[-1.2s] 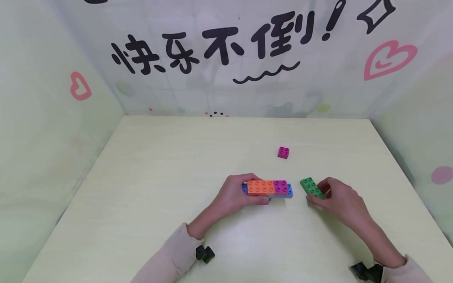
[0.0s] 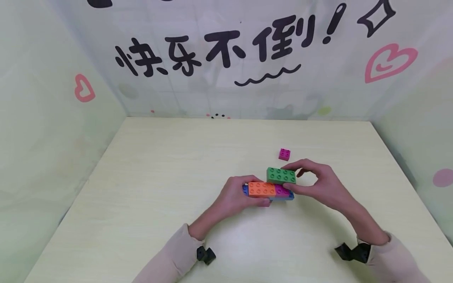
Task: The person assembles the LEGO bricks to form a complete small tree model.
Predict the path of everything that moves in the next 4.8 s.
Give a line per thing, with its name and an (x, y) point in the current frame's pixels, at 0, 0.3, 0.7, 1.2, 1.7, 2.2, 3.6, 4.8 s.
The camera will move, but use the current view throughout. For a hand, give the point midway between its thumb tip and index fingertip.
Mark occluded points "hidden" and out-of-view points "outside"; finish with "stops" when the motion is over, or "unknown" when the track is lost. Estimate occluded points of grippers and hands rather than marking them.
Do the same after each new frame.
green 2x4 LEGO brick: (281, 175) (274, 181) (271, 183) (270, 184) stops
right hand: (288, 180) (280, 185) (277, 187) (276, 189) (277, 189) (275, 188) (273, 187) (285, 160)

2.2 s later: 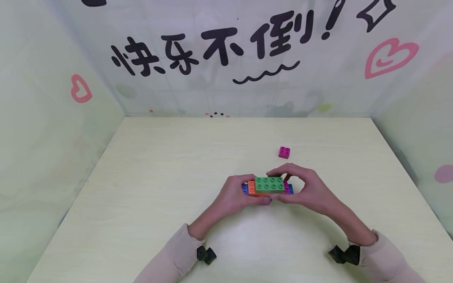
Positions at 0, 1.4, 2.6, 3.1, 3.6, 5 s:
magenta 2x2 LEGO brick: (284, 152) (284, 152) (284, 152) (284, 152) (282, 153) (270, 177)
right hand: (274, 188) (272, 187) (285, 159) (291, 144) (288, 153) (277, 179)

